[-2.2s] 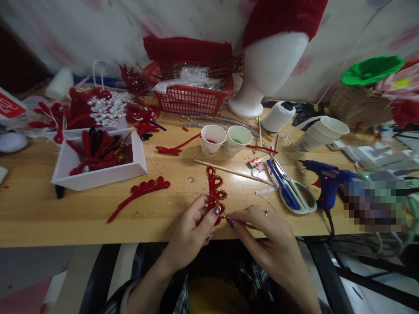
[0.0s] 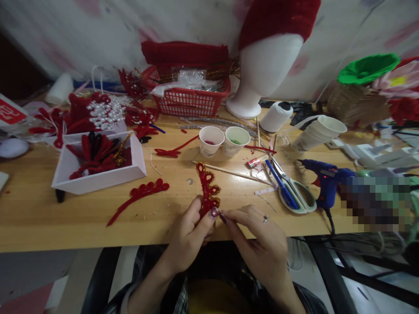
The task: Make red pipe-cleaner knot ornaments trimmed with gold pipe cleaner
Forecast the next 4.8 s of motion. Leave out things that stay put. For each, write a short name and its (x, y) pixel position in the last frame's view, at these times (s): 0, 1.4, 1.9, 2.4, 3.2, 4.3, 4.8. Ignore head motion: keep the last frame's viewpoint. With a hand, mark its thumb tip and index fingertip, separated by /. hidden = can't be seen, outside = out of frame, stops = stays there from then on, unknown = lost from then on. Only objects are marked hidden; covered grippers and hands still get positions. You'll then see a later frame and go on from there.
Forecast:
red looped pipe-cleaner ornament with gold trim: (209, 195) (226, 208) (225, 207) (225, 202) (223, 201) stops
gold tinsel pipe cleaner: (221, 212) (244, 240) (243, 242) (241, 240) (235, 225) (231, 214) (229, 210)
left hand: (215, 206)/(213, 213) (232, 228)/(228, 226) (233, 231)/(231, 222) (226, 215)/(222, 223) (224, 215)/(225, 220) (226, 215)/(222, 224) (222, 210)/(218, 222)

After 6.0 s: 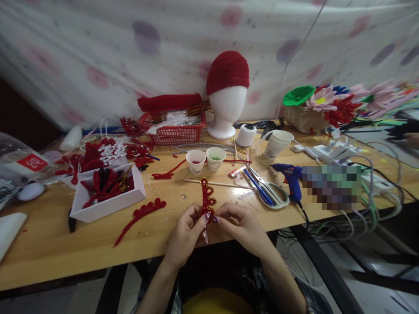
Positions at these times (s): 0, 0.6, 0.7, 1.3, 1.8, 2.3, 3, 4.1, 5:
gold tinsel pipe cleaner: (213, 214) (231, 240) (233, 240) (236, 238) (237, 241) (235, 238) (230, 234) (242, 243) (238, 238)
left hand: (210, 213)/(208, 218) (212, 214)/(209, 221) (212, 214)/(209, 221) (213, 214)/(209, 222) (213, 216)/(209, 223) (212, 215)/(209, 222) (216, 218)/(211, 226) (215, 223)/(213, 228) (216, 225)/(213, 216)
right hand: (214, 217)/(213, 220) (214, 216)/(212, 218) (215, 215)/(211, 218) (215, 215)/(213, 221) (216, 217)/(217, 218) (215, 217)/(215, 218) (214, 220)/(218, 224) (216, 216)/(221, 223) (217, 212)/(222, 218)

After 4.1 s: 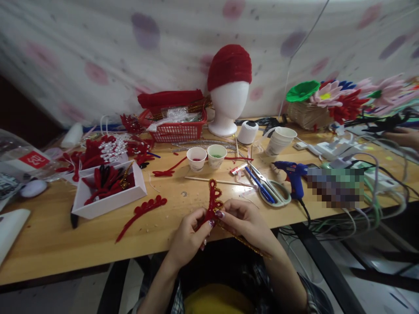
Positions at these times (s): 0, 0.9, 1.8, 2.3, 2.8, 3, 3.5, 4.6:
gold tinsel pipe cleaner: (242, 241) (239, 236) (229, 235) (230, 235) (228, 234) (228, 233) (230, 238) (233, 237)
left hand: (216, 220)/(214, 225) (216, 223)/(214, 213) (215, 216)/(210, 209) (214, 216)/(208, 211) (212, 218)/(208, 208) (212, 218)/(210, 210) (213, 223)/(213, 220) (217, 223)/(216, 221)

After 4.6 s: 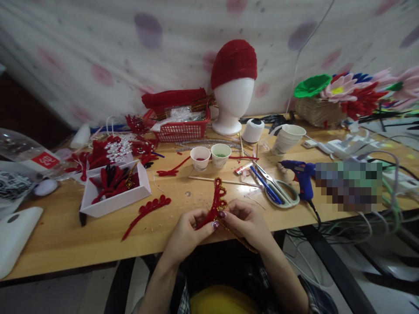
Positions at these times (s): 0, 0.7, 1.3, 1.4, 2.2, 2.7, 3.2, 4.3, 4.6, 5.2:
gold tinsel pipe cleaner: (238, 239) (237, 241) (233, 234) (233, 231) (229, 226) (227, 225) (229, 229) (232, 235) (232, 233) (229, 238)
left hand: (221, 225)/(220, 222) (218, 219)/(221, 222) (217, 217)/(221, 218) (216, 215)/(220, 216) (215, 216)/(217, 215) (214, 218)/(217, 216) (215, 220)/(218, 215) (219, 220)/(218, 218) (218, 222)/(218, 217) (215, 218)/(214, 218)

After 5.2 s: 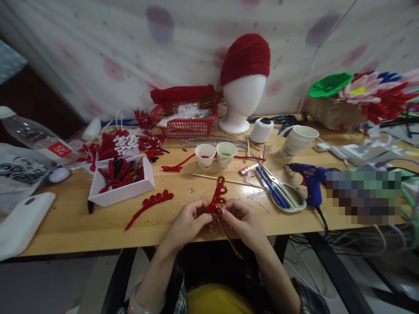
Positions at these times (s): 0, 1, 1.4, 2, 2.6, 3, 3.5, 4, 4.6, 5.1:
red looped pipe-cleaner ornament with gold trim: (217, 201) (217, 201) (216, 202) (216, 201) (216, 200) (216, 201) (217, 200) (217, 200) (217, 200) (213, 192)
gold tinsel pipe cleaner: (229, 238) (230, 236) (226, 236) (228, 234) (224, 236) (227, 234) (227, 234) (226, 235) (226, 237) (218, 209)
left hand: (216, 216)/(216, 217) (220, 217)/(218, 216) (220, 214)/(216, 216) (218, 217)/(216, 214) (220, 217)/(218, 212) (220, 214)/(217, 212) (221, 215)/(217, 213) (220, 211)/(218, 211) (221, 210)/(216, 210) (216, 201)/(215, 204)
right hand: (218, 209)/(221, 216) (219, 209)/(222, 216) (218, 209)/(221, 216) (218, 208)/(220, 215) (218, 207)/(221, 215) (218, 208)/(221, 216) (219, 209)/(222, 217) (219, 208)/(220, 214) (218, 207)/(222, 216) (218, 210)/(215, 206)

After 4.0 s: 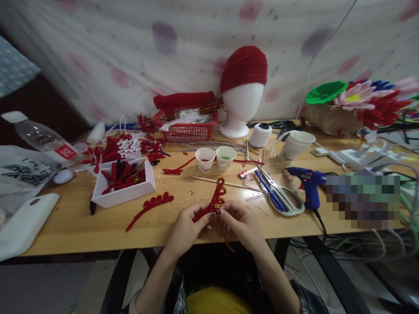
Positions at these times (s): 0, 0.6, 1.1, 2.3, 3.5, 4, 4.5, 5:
red looped pipe-cleaner ornament with gold trim: (216, 201) (216, 202) (212, 194) (206, 194) (202, 197) stops
gold tinsel pipe cleaner: (224, 235) (224, 238) (217, 210) (213, 198) stops
left hand: (219, 212)/(217, 212) (220, 212)/(215, 212) (215, 203)/(214, 206) (206, 197)/(209, 208) (201, 199)/(203, 211) (201, 199)/(204, 207) (201, 197)/(202, 198) (201, 200)/(204, 199)
right hand: (217, 209)/(219, 216) (217, 208)/(220, 218) (217, 211)/(214, 207) (222, 198)/(213, 199) (223, 197)/(210, 198) (224, 197)/(210, 198) (225, 194)/(214, 196) (221, 198)/(212, 195)

